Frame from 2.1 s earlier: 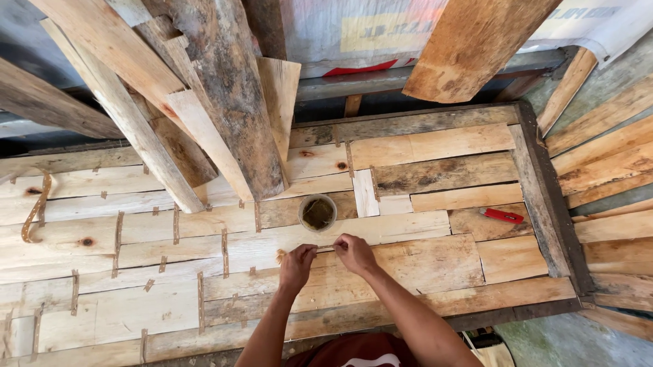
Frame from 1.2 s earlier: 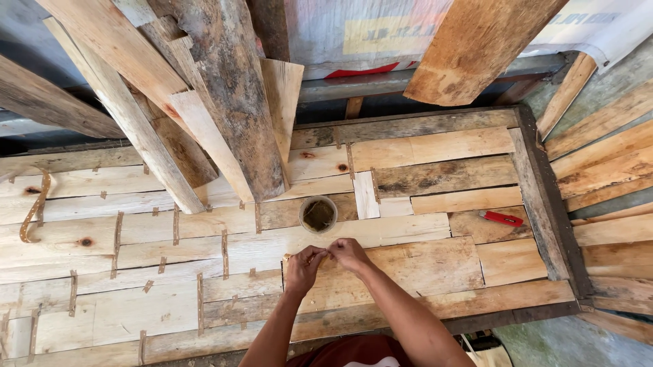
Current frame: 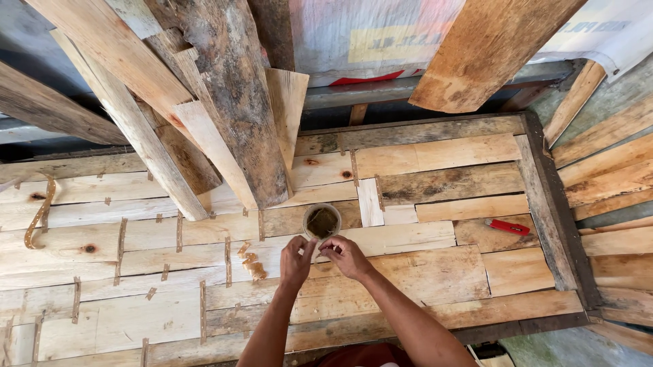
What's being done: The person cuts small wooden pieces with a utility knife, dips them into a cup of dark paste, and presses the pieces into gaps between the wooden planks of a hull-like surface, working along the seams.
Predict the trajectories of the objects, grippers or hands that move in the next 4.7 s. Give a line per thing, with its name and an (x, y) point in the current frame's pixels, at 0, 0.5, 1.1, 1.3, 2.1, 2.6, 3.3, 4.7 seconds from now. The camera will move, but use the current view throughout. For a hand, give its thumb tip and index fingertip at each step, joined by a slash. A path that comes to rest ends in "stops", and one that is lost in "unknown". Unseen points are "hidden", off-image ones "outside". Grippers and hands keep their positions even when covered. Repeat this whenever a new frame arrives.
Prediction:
short strip of brown paper tape: (317, 249) (324, 247) (330, 230) (328, 225) (326, 222) (325, 228) (330, 233) (457, 211)
left hand: (314, 240)/(306, 249) (312, 239)/(314, 230) (321, 242)/(322, 245) (323, 232)/(322, 235) (323, 224)/(315, 219) (321, 233)/(314, 227) (327, 250)/(325, 243) (453, 221)/(448, 228)
right hand: (322, 251)/(322, 250) (327, 241)/(329, 239) (337, 220)/(339, 219) (332, 216)/(339, 210) (328, 223)/(334, 214) (325, 223)/(334, 215) (330, 216)/(336, 218) (465, 192)/(464, 194)

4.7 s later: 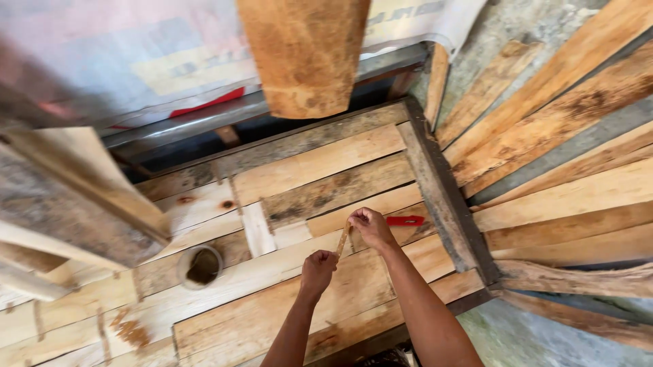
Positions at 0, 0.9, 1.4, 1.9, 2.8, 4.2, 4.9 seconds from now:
red utility knife: (404, 220) (404, 220) (404, 220) (404, 220) (398, 223) (414, 170) (388, 226)
short strip of brown paper tape: (343, 240) (401, 200) (403, 193) (402, 179) (388, 173) hidden hidden
left hand: (335, 253)/(335, 260) (395, 176)/(387, 167) (403, 172)/(395, 165) (399, 179)/(397, 178) (387, 175)/(385, 172) (388, 178)/(386, 176) (386, 171)/(384, 174)
right hand: (350, 218)/(351, 219) (409, 176)/(410, 177) (407, 177)/(405, 179) (407, 174)/(405, 175) (401, 227)/(402, 217) (420, 167)/(420, 162) (398, 215)/(397, 217)

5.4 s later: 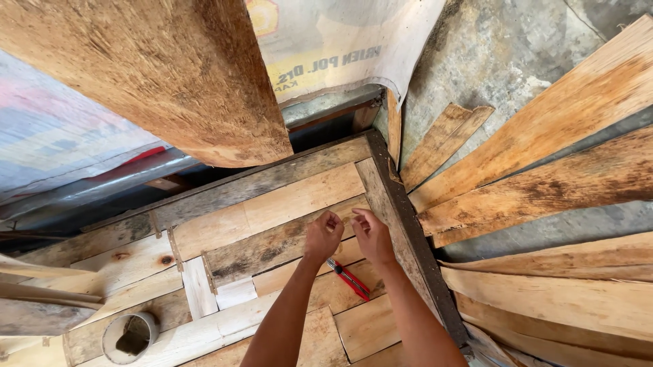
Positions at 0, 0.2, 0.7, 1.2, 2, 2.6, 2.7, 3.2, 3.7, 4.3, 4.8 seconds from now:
short strip of brown paper tape: (347, 218) (346, 217) (346, 202) (355, 200) (356, 204) (355, 204) (356, 203) (352, 205) (349, 210) (352, 209) (354, 211)
left hand: (341, 223)/(338, 223) (344, 221)/(341, 221) (327, 180)/(325, 182) (346, 191)/(349, 179) (344, 192)/(355, 169) (363, 165)/(362, 155) (363, 162)/(363, 154) (365, 161)/(364, 155) (354, 186)/(358, 173) (352, 197)/(354, 172) (354, 195)/(356, 175)
right hand: (353, 221)/(353, 212) (353, 214)/(353, 213) (362, 203)/(362, 203) (361, 205)/(363, 206) (361, 203)/(363, 203) (361, 200)/(364, 199) (361, 197)/(365, 201) (362, 198)/(364, 198) (363, 205)/(364, 204) (370, 205)/(370, 204) (369, 206)/(370, 206)

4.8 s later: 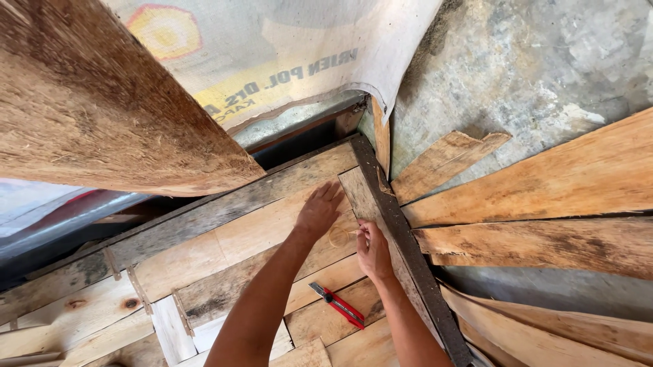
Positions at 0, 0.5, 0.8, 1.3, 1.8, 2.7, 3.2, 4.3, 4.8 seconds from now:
short strip of brown paper tape: (342, 236) (342, 232) (347, 226) (358, 206) (354, 184) (350, 177) (350, 179) (346, 173) (357, 193)
left hand: (341, 215)/(341, 191) (338, 212)/(344, 191) (340, 212)/(347, 190) (337, 215)/(351, 186) (343, 211)/(349, 180) (341, 213)/(344, 181) (343, 212)/(344, 180) (346, 214)/(335, 162) (357, 195)/(346, 181)
right hand: (358, 230)/(360, 229) (363, 226)/(363, 226) (365, 221)/(361, 219) (367, 203)/(368, 205) (357, 173)/(358, 170) (354, 163)/(354, 161) (356, 170)/(356, 165) (363, 182)/(364, 179) (370, 194)/(370, 192)

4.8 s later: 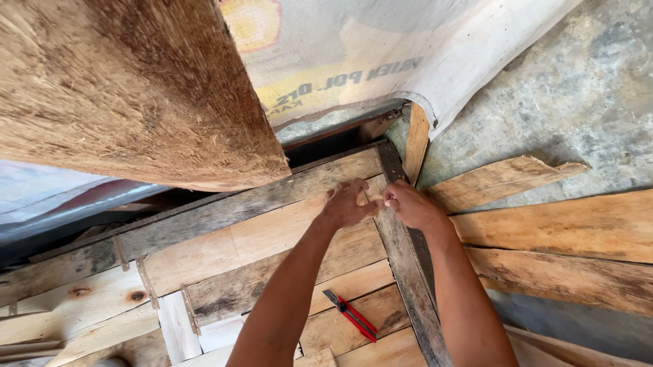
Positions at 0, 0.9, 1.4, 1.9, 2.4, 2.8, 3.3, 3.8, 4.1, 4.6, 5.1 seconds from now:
short strip of brown paper tape: (375, 200) (372, 180) (374, 185) (372, 185) (373, 187) (370, 188) (372, 188) (372, 193) (372, 192) (375, 185) (377, 187)
left hand: (376, 203)/(365, 187) (371, 200)/(370, 191) (372, 200)/(372, 196) (375, 202)/(371, 194) (377, 204)/(371, 193) (372, 206)/(371, 194) (371, 201)/(373, 192) (376, 205)/(376, 197) (377, 204)/(372, 201) (369, 193)/(356, 185) (374, 197)/(359, 190)
right hand: (389, 202)/(389, 201) (379, 178)/(381, 177) (377, 176)/(378, 172) (372, 174)/(376, 173) (377, 174)/(379, 169) (377, 193)/(371, 172) (381, 196)/(373, 178) (382, 194)/(373, 176) (377, 188)/(374, 178) (386, 192)/(375, 172) (394, 182)/(378, 171)

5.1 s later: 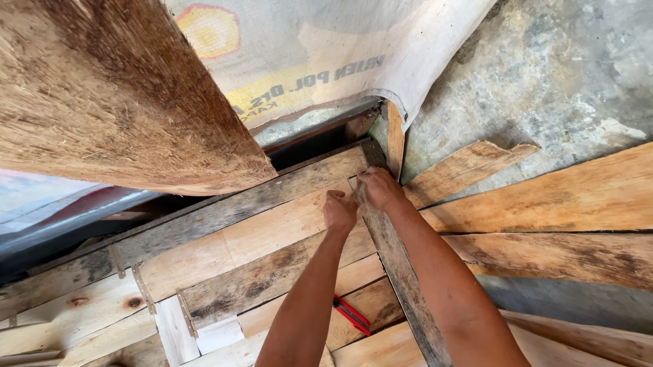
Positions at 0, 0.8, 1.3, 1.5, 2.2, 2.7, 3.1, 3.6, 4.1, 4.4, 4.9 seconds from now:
short strip of brown paper tape: (358, 192) (361, 194) (360, 194) (360, 195) (359, 199) (346, 195) (343, 197) (340, 194) (343, 193) (342, 204) (346, 206)
left hand: (356, 201)/(341, 195) (362, 212)/(363, 211) (362, 211)/(360, 211) (364, 209)/(362, 210) (366, 216)/(367, 214) (345, 204)/(344, 208) (343, 204)/(343, 209) (335, 202)/(336, 206) (337, 203)/(338, 206) (337, 201)/(338, 204) (333, 207)/(331, 201)
right hand: (375, 186)/(359, 176) (359, 182)/(366, 170) (358, 183)/(365, 170) (358, 181)/(365, 171) (355, 189)/(364, 176) (366, 189)/(361, 183) (360, 193)/(350, 181) (345, 201)/(343, 186) (351, 197)/(352, 189) (344, 200)/(341, 199) (356, 193)/(355, 193)

